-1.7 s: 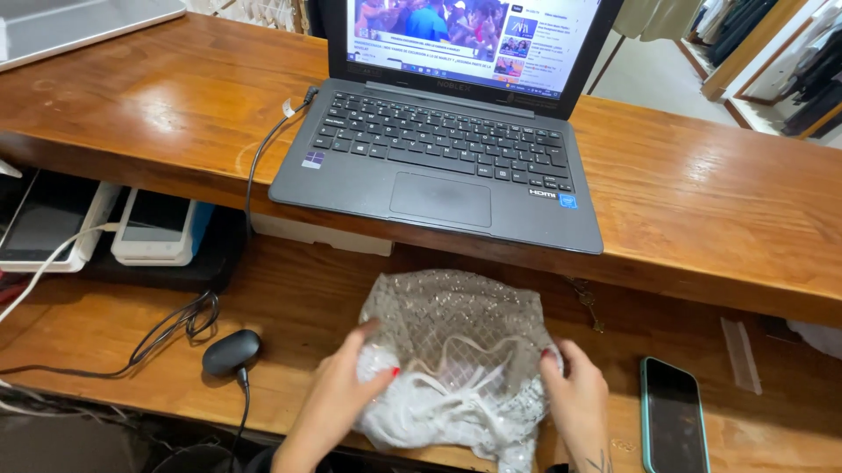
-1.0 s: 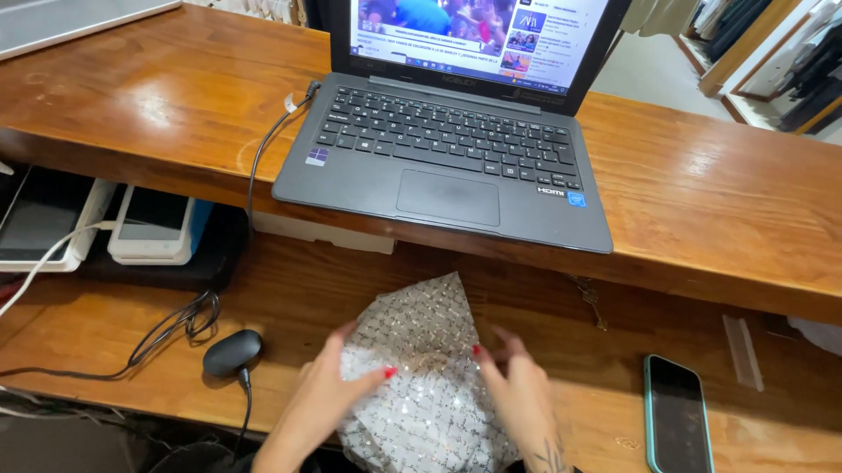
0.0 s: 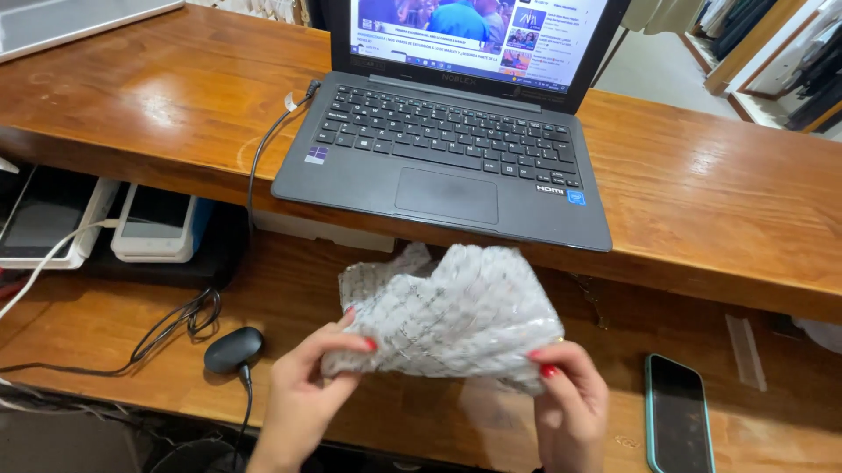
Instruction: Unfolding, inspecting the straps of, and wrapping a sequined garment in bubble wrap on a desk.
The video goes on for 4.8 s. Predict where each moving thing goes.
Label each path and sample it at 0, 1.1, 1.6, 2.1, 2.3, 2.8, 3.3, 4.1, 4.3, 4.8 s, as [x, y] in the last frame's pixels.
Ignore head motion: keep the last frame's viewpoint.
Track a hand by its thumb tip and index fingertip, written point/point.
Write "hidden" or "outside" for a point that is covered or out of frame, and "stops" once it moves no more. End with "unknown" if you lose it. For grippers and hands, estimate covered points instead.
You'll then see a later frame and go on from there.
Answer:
white sequined garment with straps: [451, 315] [423, 356] [481, 418] [488, 415] [507, 424] [425, 353] [417, 353] [411, 344] stops
left hand: [360, 371]/[369, 351] [421, 403]/[436, 396] [376, 361]/[393, 332] [297, 376]/[317, 347] [323, 407]/[343, 375] [393, 402]/[403, 379] [443, 464]/[440, 444] [438, 378]/[437, 373] [429, 373]/[431, 371] [407, 372]/[421, 369]
right hand: [541, 369]/[529, 364] [471, 366]/[460, 357] unknown

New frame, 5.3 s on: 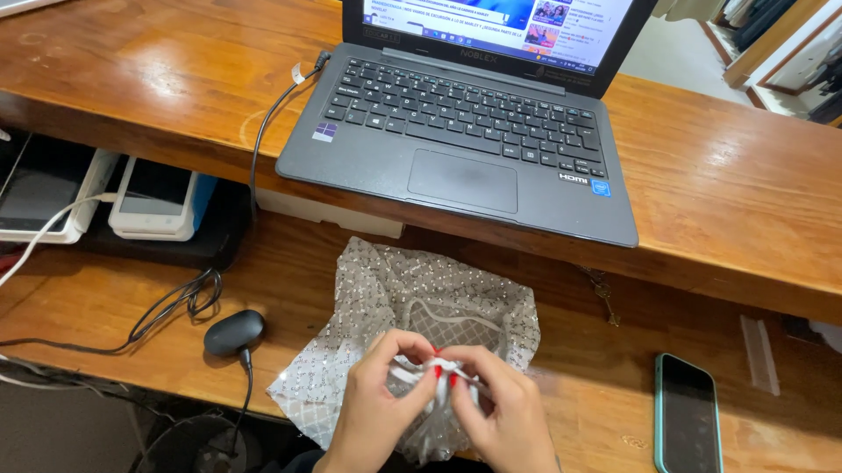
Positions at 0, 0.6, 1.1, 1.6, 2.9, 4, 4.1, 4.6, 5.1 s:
white sequined garment with straps: [414, 331] [416, 332] [421, 338] [417, 335] [434, 369] [420, 343] stops
left hand: [435, 373]/[434, 360] [416, 356]/[421, 346] [354, 325]/[369, 325] [432, 363]/[459, 348] [217, 318]/[242, 302] [446, 415]/[431, 411] [445, 412]/[428, 407] [423, 408]/[441, 381] [431, 376]/[446, 354]
right hand: [454, 380]/[437, 365] [439, 371]/[435, 364] [456, 367]/[450, 365] [469, 363]/[463, 362] [829, 435]/[762, 406] [434, 435]/[436, 439] [430, 420]/[441, 432] [440, 405]/[418, 407] [471, 362]/[464, 363]

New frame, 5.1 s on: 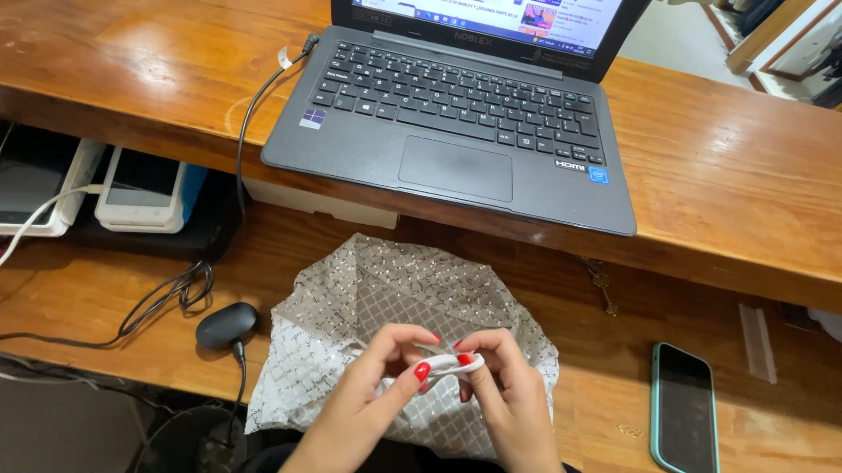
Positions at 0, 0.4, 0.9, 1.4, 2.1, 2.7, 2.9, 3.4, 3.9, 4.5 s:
left hand: [425, 370]/[440, 347] [443, 404]/[428, 393] [459, 394]/[450, 396] [433, 371]/[430, 395] [383, 353]/[401, 346] [422, 375]/[433, 359] [461, 406]/[472, 395] [442, 388]/[442, 361] [428, 362]/[420, 362] [447, 426]/[408, 408]
right hand: [466, 355]/[459, 356] [464, 360]/[462, 347] [451, 374]/[439, 361] [439, 438]/[455, 405] [492, 351]/[485, 368] [416, 388]/[398, 379] [414, 403]/[402, 402] [442, 352]/[434, 417] [470, 340]/[447, 363] [443, 363]/[437, 387]

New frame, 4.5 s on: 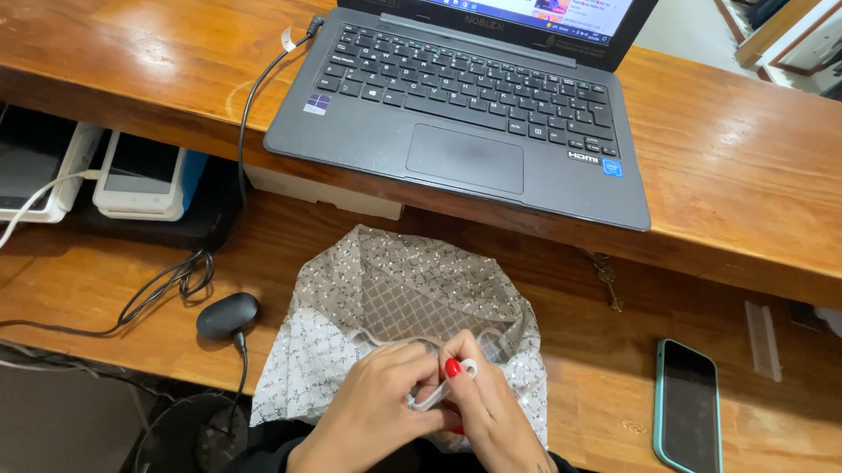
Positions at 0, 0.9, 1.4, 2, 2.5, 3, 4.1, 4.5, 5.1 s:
white sequined garment with straps: [408, 331] [408, 330] [406, 330] [409, 333] [408, 331] [408, 342] [477, 367] [430, 357] [468, 371]
left hand: [451, 420]/[412, 402] [442, 371]/[426, 385] [440, 375]/[415, 377] [414, 369]/[387, 369] [434, 360]/[409, 366] [362, 316]/[337, 352] [405, 324]/[400, 297] [385, 323]/[357, 293] [435, 374]/[423, 317]
right hand: [448, 357]/[441, 381] [444, 352]/[436, 358] [463, 352]/[453, 335] [424, 378]/[439, 354] [452, 357]/[448, 349] [493, 355]/[490, 357] [520, 341]/[525, 345] [495, 345]/[488, 351] [515, 368]/[541, 319]

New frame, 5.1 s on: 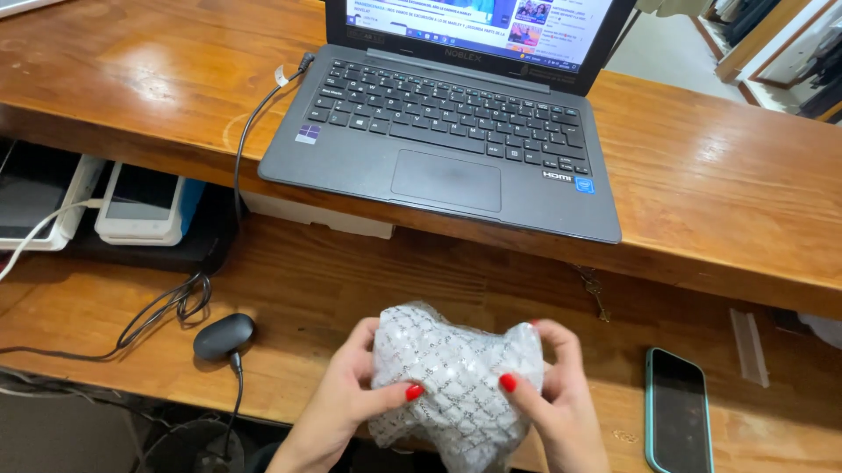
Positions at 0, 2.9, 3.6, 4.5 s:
white sequined garment with straps: [455, 384] [460, 387] [422, 349] [429, 346]
left hand: [423, 387]/[411, 332] [293, 345]/[301, 318] [371, 364]/[382, 357] [427, 376]/[430, 356]
right hand: [501, 379]/[526, 331] [588, 360]/[599, 326] [471, 364]/[476, 343] [445, 363]/[441, 359]

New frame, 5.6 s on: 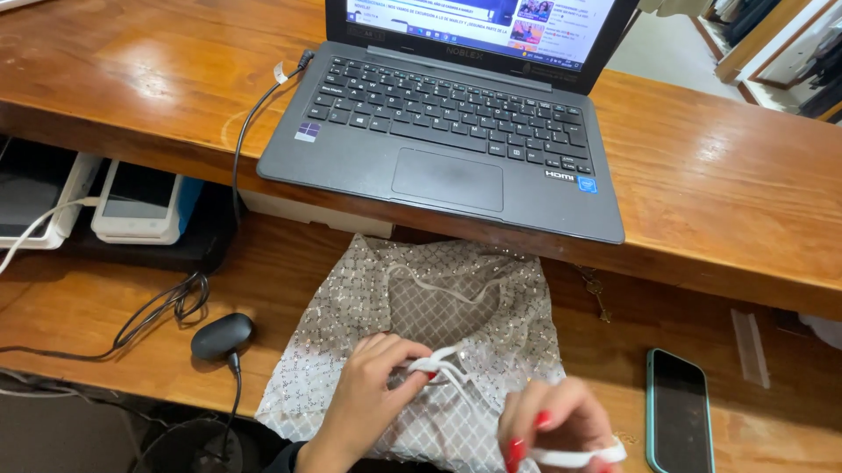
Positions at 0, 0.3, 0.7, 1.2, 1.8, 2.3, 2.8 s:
left hand: [431, 372]/[431, 363] [409, 358]/[422, 343] [395, 354]/[401, 318] [312, 329]/[312, 312] [372, 356]/[375, 327] [390, 353]/[389, 332] [384, 341]/[395, 336]
right hand: [558, 453]/[531, 428] [445, 433]/[443, 399] [425, 389]/[426, 345] [465, 360]/[455, 351] [468, 362]/[451, 348] [536, 394]/[522, 409] unknown

